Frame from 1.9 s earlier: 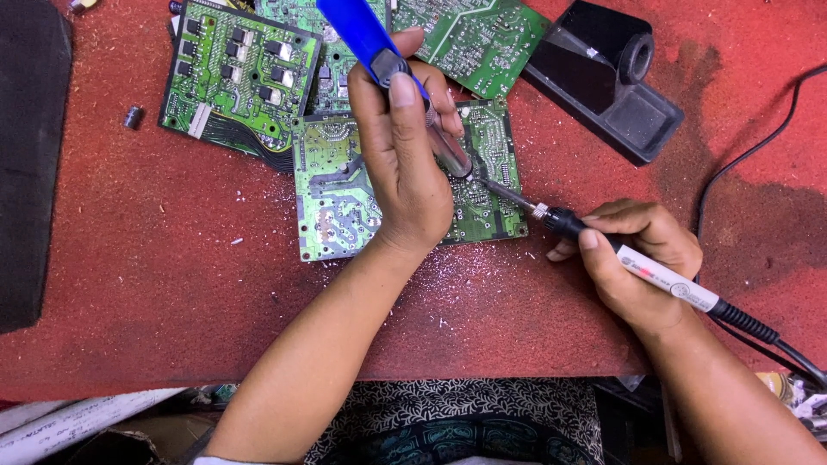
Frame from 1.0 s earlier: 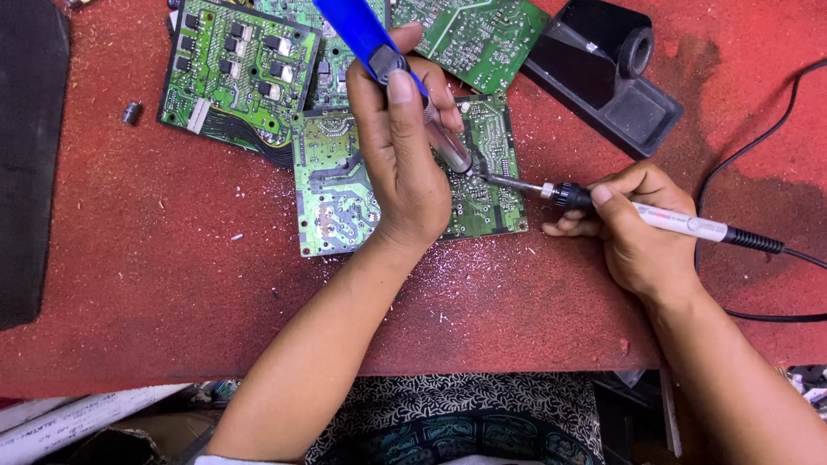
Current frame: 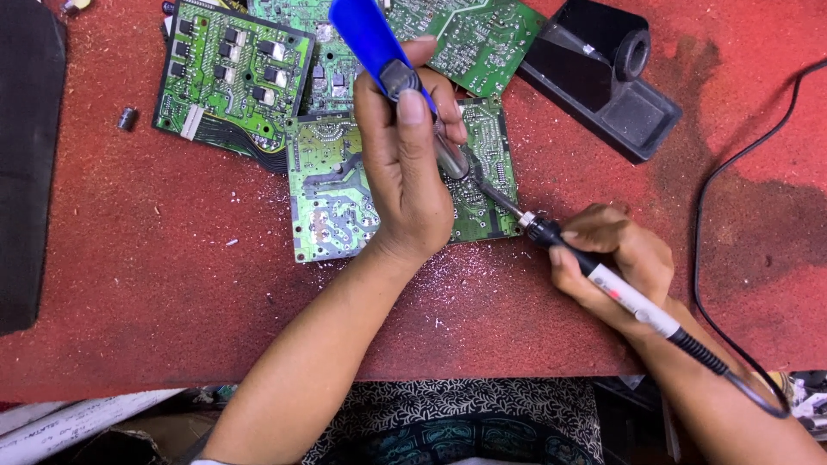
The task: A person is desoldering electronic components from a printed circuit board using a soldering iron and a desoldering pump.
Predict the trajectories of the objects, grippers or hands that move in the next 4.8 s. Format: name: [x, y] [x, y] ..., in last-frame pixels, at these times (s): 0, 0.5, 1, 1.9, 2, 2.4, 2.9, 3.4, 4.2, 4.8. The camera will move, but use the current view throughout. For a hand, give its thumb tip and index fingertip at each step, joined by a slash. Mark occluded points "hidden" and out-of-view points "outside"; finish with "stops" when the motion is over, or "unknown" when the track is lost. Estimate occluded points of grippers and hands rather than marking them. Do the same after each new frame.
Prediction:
white and black soldering iron: [603, 278] [586, 294] [616, 287] [608, 282] [612, 279] [611, 271] [594, 291] [595, 296] [606, 288] [645, 272]
blue desoldering pump: [401, 85] [398, 94] [456, 83] [322, 103] [323, 87] [334, 85] [372, 86] [389, 92] [405, 94] [515, 87]
left hand: [408, 102]/[429, 51] [400, 111]/[420, 60] [478, 114]/[485, 57] [279, 91]/[367, 127] [298, 67]/[329, 26] [301, 66]/[334, 32] [359, 86]/[393, 45] [381, 95]/[406, 52] [397, 101]/[429, 55] [524, 134]/[514, 65]
right hand: [554, 253]/[583, 249] [536, 265]/[561, 258] [568, 250]/[590, 249] [557, 253]/[580, 246] [559, 251]/[583, 247] [560, 246]/[584, 238] [547, 266]/[571, 255] [550, 271]/[574, 260] [563, 258]/[585, 255] [602, 231]/[623, 230]

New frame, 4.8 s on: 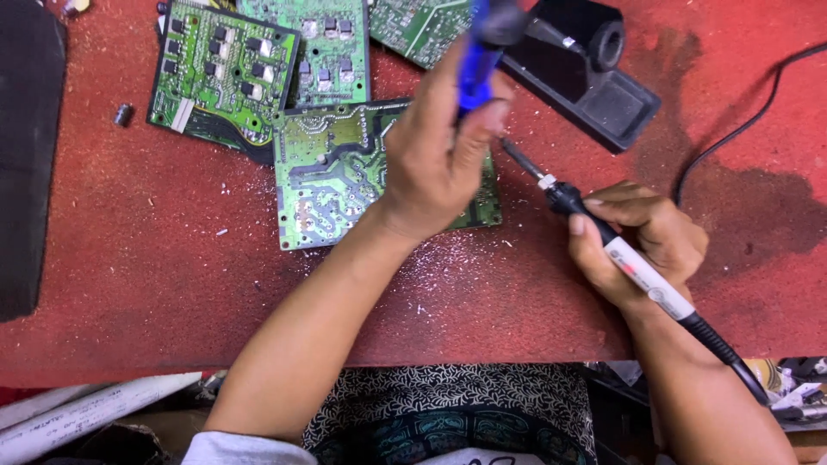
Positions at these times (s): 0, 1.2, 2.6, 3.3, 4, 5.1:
white and black soldering iron: [618, 252] [582, 257] [611, 231] [605, 232] [591, 234] [622, 228]
blue desoldering pump: [479, 67] [338, 68] [346, 64] [350, 65] [372, 59] [465, 64]
left hand: [490, 114]/[477, 45] [320, 61]/[356, 29] [335, 61]/[375, 31] [339, 59]/[379, 35] [375, 68]/[392, 14] [486, 100]/[465, 27]
right hand: [576, 213]/[596, 211] [536, 232]/[555, 223] [565, 203]/[581, 203] [561, 203]/[584, 206] [542, 208]/[563, 208] [571, 197]/[591, 202]

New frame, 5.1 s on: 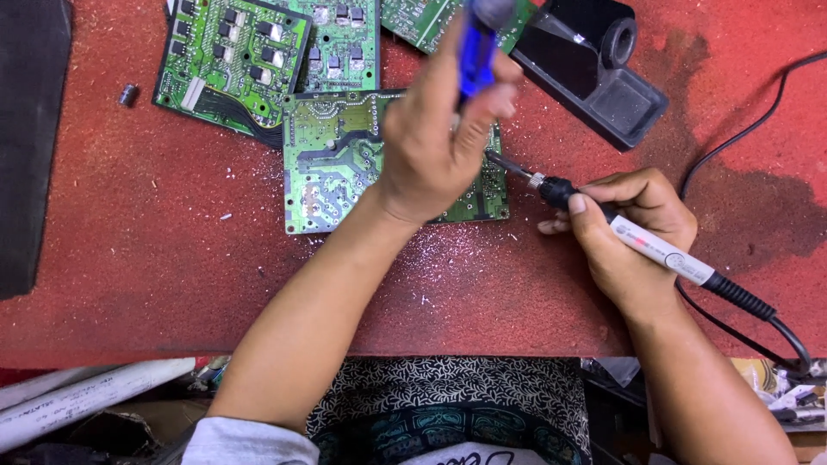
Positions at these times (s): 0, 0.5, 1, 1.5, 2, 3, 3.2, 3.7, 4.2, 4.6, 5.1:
white and black soldering iron: [623, 230] [611, 236] [599, 231] [589, 247] [583, 256] [575, 257] [593, 241] [611, 232] [630, 198] stops
blue desoldering pump: [476, 62] [303, 49] [324, 50] [358, 54] [366, 53] [371, 54] [373, 54] [376, 56] [374, 52] [376, 51] [389, 55]
left hand: [495, 98]/[477, 25] [261, 19]/[350, 42] [299, 32]/[318, 0] [359, 48]/[363, 5] [372, 54]/[374, 7] [380, 59]/[385, 6] [382, 60]/[386, 7] [384, 62]/[388, 9] [382, 58]/[387, 7] [384, 57]/[392, 7] [397, 62]/[402, 11]
right hand: [573, 198]/[593, 203] [559, 206]/[580, 206] [548, 209]/[570, 202] [544, 224]/[563, 216] [538, 234]/[561, 222] [530, 233]/[554, 222] [548, 219]/[566, 213] [561, 204]/[579, 203] [582, 170]/[590, 182] [587, 167]/[595, 183] [590, 168]/[601, 188]

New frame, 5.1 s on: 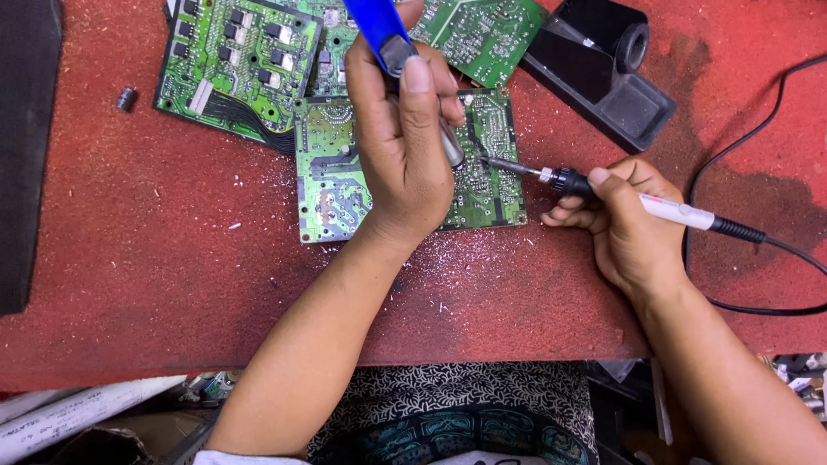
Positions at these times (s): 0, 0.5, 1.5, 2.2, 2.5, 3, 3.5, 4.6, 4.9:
white and black soldering iron: [640, 203] [626, 227] [610, 252] [601, 253] [603, 244] [594, 254] [593, 261] [824, 152] [775, 96]
blue desoldering pump: [403, 62] [425, 67] [408, 69] [415, 69] [418, 69] [422, 69] [422, 71] [437, 107] [417, 174]
left hand: [413, 69]/[416, 16] [440, 78]/[444, 18] [420, 81]/[419, 24] [423, 81]/[422, 24] [429, 83]/[427, 24] [434, 83]/[432, 24] [436, 86]/[435, 20] [496, 102]/[462, 84] [509, 207]/[441, 162]
right hand: [593, 172]/[604, 191] [584, 194]/[599, 207] [565, 223]/[587, 222] [558, 225]/[578, 223] [560, 217]/[583, 211] [556, 228]/[574, 220] [556, 231]/[574, 228] [806, 101]/[794, 123] [744, 50]/[740, 65]

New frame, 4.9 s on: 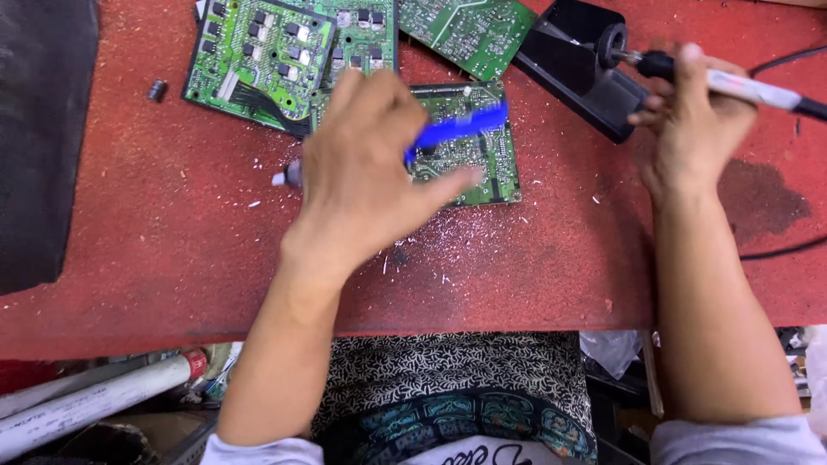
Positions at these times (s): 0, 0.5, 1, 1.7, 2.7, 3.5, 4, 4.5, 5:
white and black soldering iron: [713, 81] [695, 77] stops
blue desoldering pump: [403, 147] [370, 202] [365, 121] [361, 117] [382, 68] [395, 74] [396, 79] [395, 81] [412, 110]
large green and brown circuit board: [413, 145] [420, 139] [441, 131] [441, 122] [450, 79] [445, 85] [446, 85] [445, 86] [444, 93]
left hand: [483, 175]/[424, 137] [410, 198]/[403, 188] [417, 105]/[406, 84] [405, 95]/[398, 61] [413, 56]/[409, 7] [426, 84]/[411, 26] [420, 83]/[411, 24] [414, 80]/[411, 21] [446, 89]/[428, 25]
right hand: [691, 45]/[691, 60] [583, 126]/[587, 127] [475, 204]/[556, 81] [479, 159]/[532, 66] [478, 132]/[602, 37] [496, 130]/[527, 14] [499, 138]/[513, 19] [502, 140]/[509, 34] [513, 127]/[561, 58]

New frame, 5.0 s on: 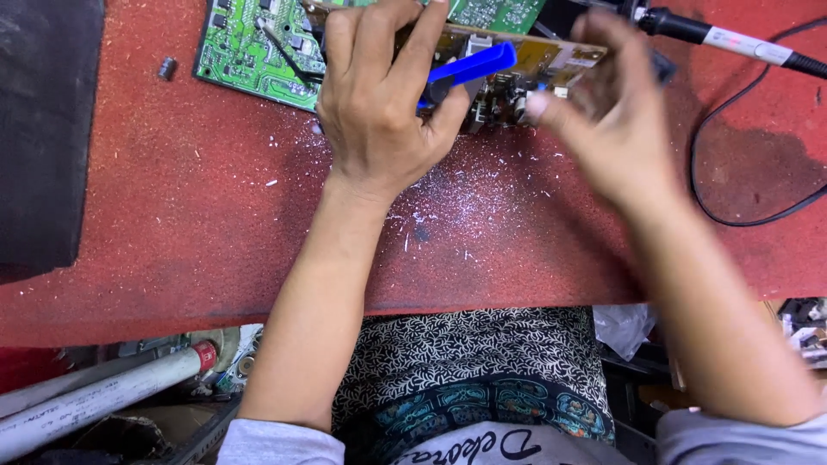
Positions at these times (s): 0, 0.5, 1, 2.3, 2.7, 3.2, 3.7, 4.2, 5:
blue desoldering pump: [429, 88] [397, 108] [361, 171] [378, 138] [384, 133] [385, 137] [366, 116] [368, 109] [356, 145]
large green and brown circuit board: [459, 71] [498, 20] [463, 54] [492, 53] [506, 70] [514, 82] [499, 75] [539, 41] [452, 63]
left hand: [463, 65]/outside [450, 76]/[412, 7] [411, 100]/[398, 90] [435, 91]/[427, 51] [450, 93]/[432, 50] [453, 106]/[441, 91] [427, 84]/[419, 57] [460, 93]/[477, 78] [384, 133]/[403, 114]
right hand: [530, 106]/[579, 33] [576, 50]/outside unknown

